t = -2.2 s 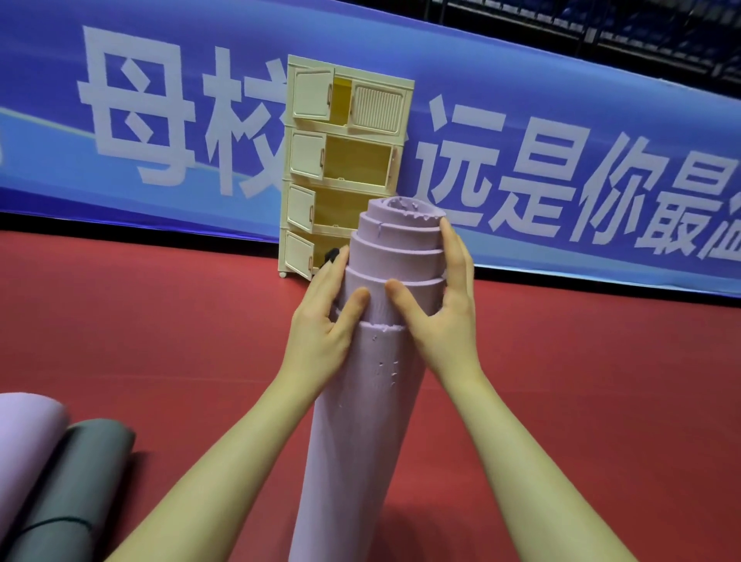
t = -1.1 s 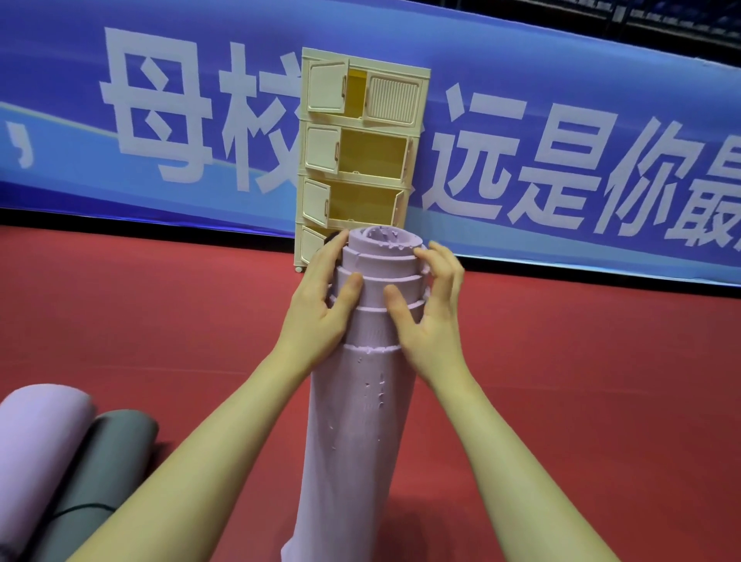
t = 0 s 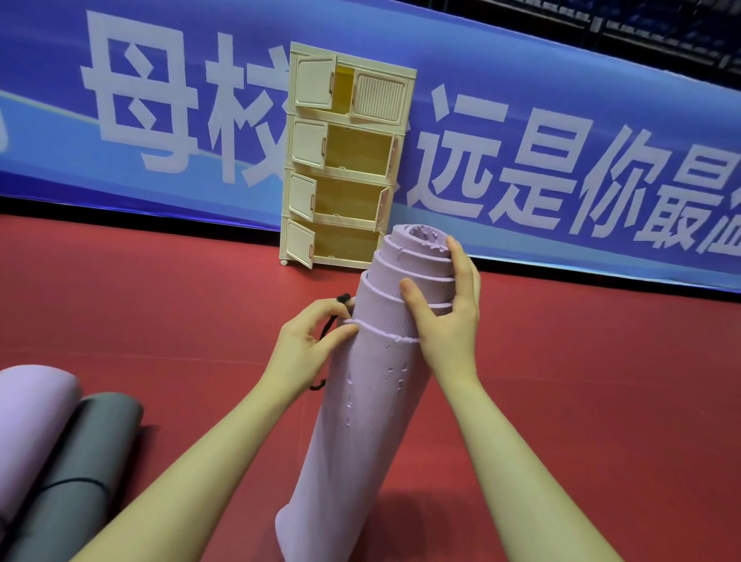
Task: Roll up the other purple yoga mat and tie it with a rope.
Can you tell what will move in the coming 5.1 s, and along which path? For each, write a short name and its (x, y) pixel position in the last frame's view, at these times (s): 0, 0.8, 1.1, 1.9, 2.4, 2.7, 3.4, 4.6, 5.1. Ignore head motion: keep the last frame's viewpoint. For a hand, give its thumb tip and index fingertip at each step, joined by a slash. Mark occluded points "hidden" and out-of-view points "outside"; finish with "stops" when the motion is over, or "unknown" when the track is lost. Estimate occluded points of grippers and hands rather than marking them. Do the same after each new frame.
rolled purple yoga mat: (365, 400) (342, 409) (317, 434) (310, 446) (302, 449) stops
black rope loop: (332, 321) (308, 284) (336, 263) (346, 298) (322, 300) (324, 318) (337, 351) (329, 353) (321, 361)
left hand: (352, 330)/(349, 327) (327, 278)/(332, 264) (343, 274)/(355, 273) (340, 309)/(340, 306) (318, 320)/(305, 269) (271, 292)/(254, 287) (269, 312)/(271, 313) (256, 275)/(265, 286) (241, 318)/(250, 319)
right hand: (407, 281)/(449, 236) (391, 279)/(403, 245) (369, 322)/(353, 315) (367, 308)/(368, 307) (330, 302)/(338, 305) (370, 313)/(369, 307) (400, 346)/(397, 346) (398, 299)/(399, 302) (397, 332)/(398, 334)

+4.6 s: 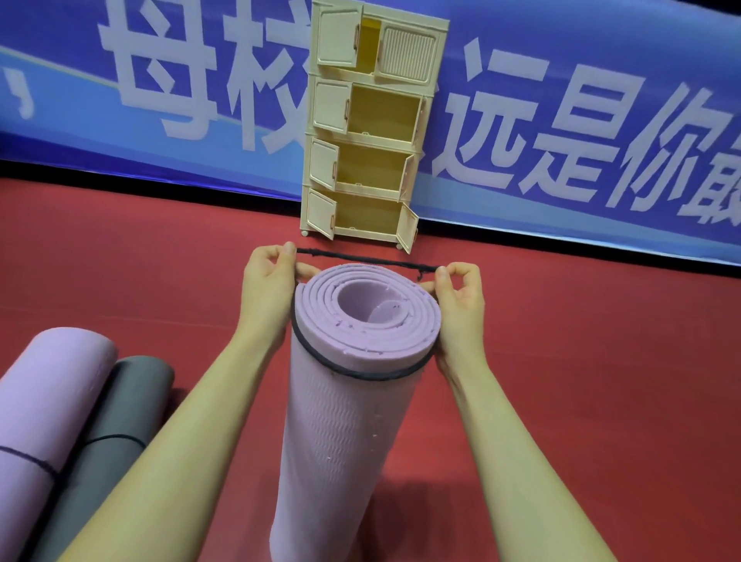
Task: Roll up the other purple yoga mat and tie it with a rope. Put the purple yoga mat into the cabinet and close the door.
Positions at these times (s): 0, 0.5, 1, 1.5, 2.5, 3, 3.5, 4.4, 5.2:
rolled purple yoga mat: (342, 429) (342, 429) (342, 429) (342, 429) (344, 387) (359, 366) (349, 492) (353, 362) outside
black rope loop: (364, 324) (353, 333) (348, 415) (328, 460) (341, 408) (359, 372) (379, 503) (388, 398) (432, 30)
left hand: (287, 240)/(296, 253) (271, 286)/(279, 288) (292, 362)/(300, 366) (269, 406)/(273, 408) (349, 458)/(305, 376) (356, 424)/(322, 353) outside/(339, 483) (334, 443)/(339, 375) (380, 48)/(393, 5)
right hand: (438, 269)/(441, 273) (433, 305)/(435, 307) (421, 383)/(426, 385) (394, 428)/(399, 430) (367, 416)/(379, 393) (374, 404)/(397, 376) outside/(376, 480) (393, 454)/(387, 383) (419, 63)/(423, 17)

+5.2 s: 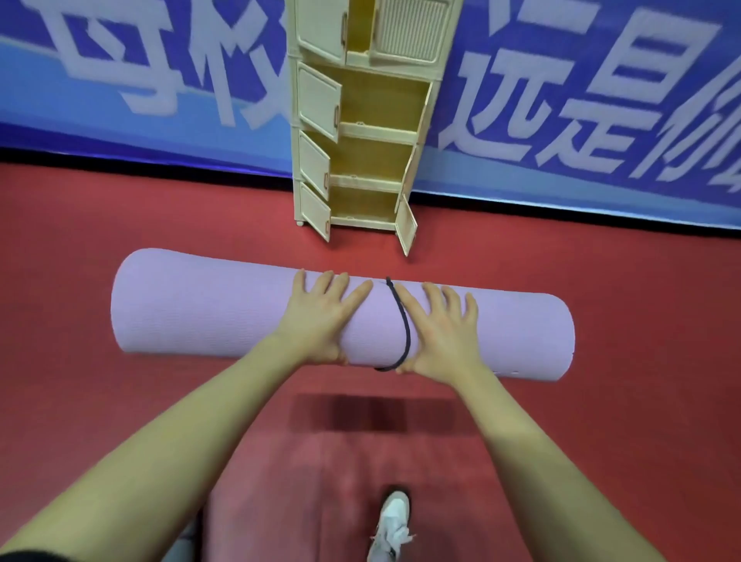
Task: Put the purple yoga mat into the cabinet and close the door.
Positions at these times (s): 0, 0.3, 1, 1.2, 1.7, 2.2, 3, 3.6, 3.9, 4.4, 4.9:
rolled purple yoga mat: (361, 321) (407, 209) (382, 81) (386, 56) (420, 21) (411, 49) (367, 47) (375, 54) (373, 67) (360, 54) (359, 60)
black rope loop: (406, 324) (448, 210) (406, 82) (403, 56) (432, 28) (424, 55) (375, 50) (383, 58) (381, 70) (365, 55) (364, 63)
cream ribbed cabinet door: (322, 23) (322, 23) (322, 23) (322, 23) (322, 23) (322, 23) (251, 49) (273, 32) stops
left hand: (350, 357)/(367, 276) (394, 237)/(413, 170) (360, 105)/(381, 54) (358, 76)/(377, 23) (393, 31)/outside (388, 58)/(402, 16) (342, 57)/(358, 21) (353, 64)/(368, 31) (352, 74)/(367, 44) (341, 62)/(364, 25) (337, 65)/(358, 40)
right hand: (389, 382)/(399, 290) (430, 252)/(443, 176) (391, 106)/(408, 64) (387, 79)/(407, 42) (413, 42)/(441, 13) (407, 66)/(429, 44) (360, 64)/(383, 39) (369, 70)/(391, 49) (366, 80)/(388, 62) (354, 65)/(373, 42) (366, 20)/(376, 13)

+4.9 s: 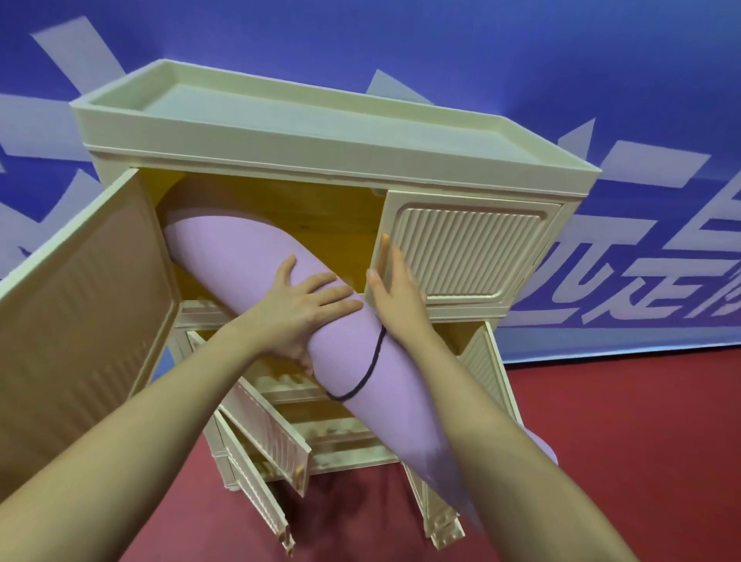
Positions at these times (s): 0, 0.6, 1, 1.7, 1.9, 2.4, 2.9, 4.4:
rolled purple yoga mat: (353, 348) (352, 349) (336, 370) (356, 378) (362, 360) (375, 284) (367, 265) (368, 260)
black rope loop: (370, 369) (374, 366) (363, 393) (380, 391) (382, 366) (388, 288) (379, 266) (376, 225)
cream ribbed cabinet door: (469, 253) (482, 263) (507, 277) (599, 319) stops
left hand: (296, 381)/(347, 304) (303, 389)/(351, 306) (291, 408)/(345, 329) (317, 414)/(362, 327) (312, 398)/(360, 309) (339, 337)/(353, 253) (336, 308)/(342, 240) (417, 295)/(431, 232)
right hand: (367, 267)/(387, 237) (390, 290)/(410, 283) (455, 328)/(472, 314) (456, 382)/(497, 345) (396, 434)/(443, 361) (435, 352)/(438, 269) (427, 311)/(432, 251) (464, 302)/(475, 238)

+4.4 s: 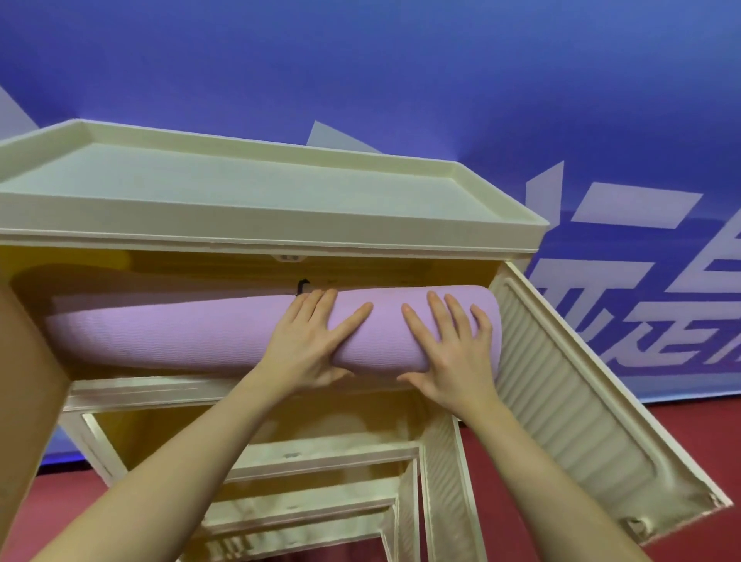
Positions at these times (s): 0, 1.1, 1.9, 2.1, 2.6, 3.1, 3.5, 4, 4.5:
rolled purple yoga mat: (284, 331) (276, 328) (274, 331) (261, 331) (233, 373) stops
black rope loop: (302, 287) (308, 307) (312, 324) stops
cream ribbed cabinet door: (23, 388) (23, 388) (23, 388) (23, 388) (23, 388) (23, 388) outside (166, 359) (185, 312)
left hand: (348, 370)/(360, 298) (330, 363)/(328, 320) (294, 361)/(272, 329) (262, 358)/(244, 327) (199, 361)/(186, 327) outside unknown
right hand: (405, 378)/(409, 304) (394, 361)/(399, 327) (360, 352)/(376, 325) (310, 339)/(321, 315) (294, 354)/(306, 320) (142, 500)/(174, 432) outside (94, 511)/(133, 422) (261, 334)/(269, 286)

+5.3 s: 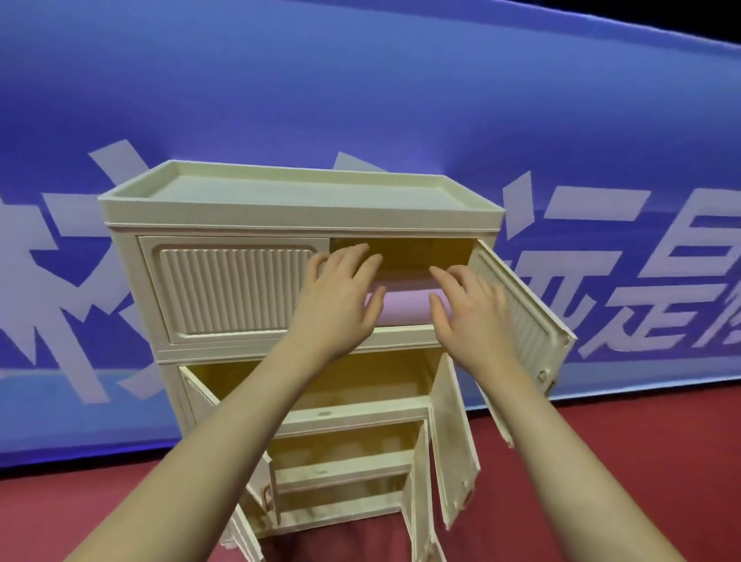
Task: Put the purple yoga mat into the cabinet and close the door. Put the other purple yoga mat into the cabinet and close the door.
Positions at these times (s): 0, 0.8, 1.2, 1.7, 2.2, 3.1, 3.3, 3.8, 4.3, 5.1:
cream ribbed cabinet door: (527, 336) (451, 326) (404, 301) (410, 291) (397, 284) (397, 284) (397, 284) hidden hidden hidden
left hand: (378, 290)/(370, 269) (489, 330)/(470, 305) (354, 289)/(345, 261) (328, 290)/(332, 258) (335, 358)/(326, 337) unknown
right hand: (433, 295)/(433, 271) (492, 323)/(479, 286) (387, 293)/(383, 256) (371, 299)/(364, 265) (386, 356)/(378, 340) outside unknown

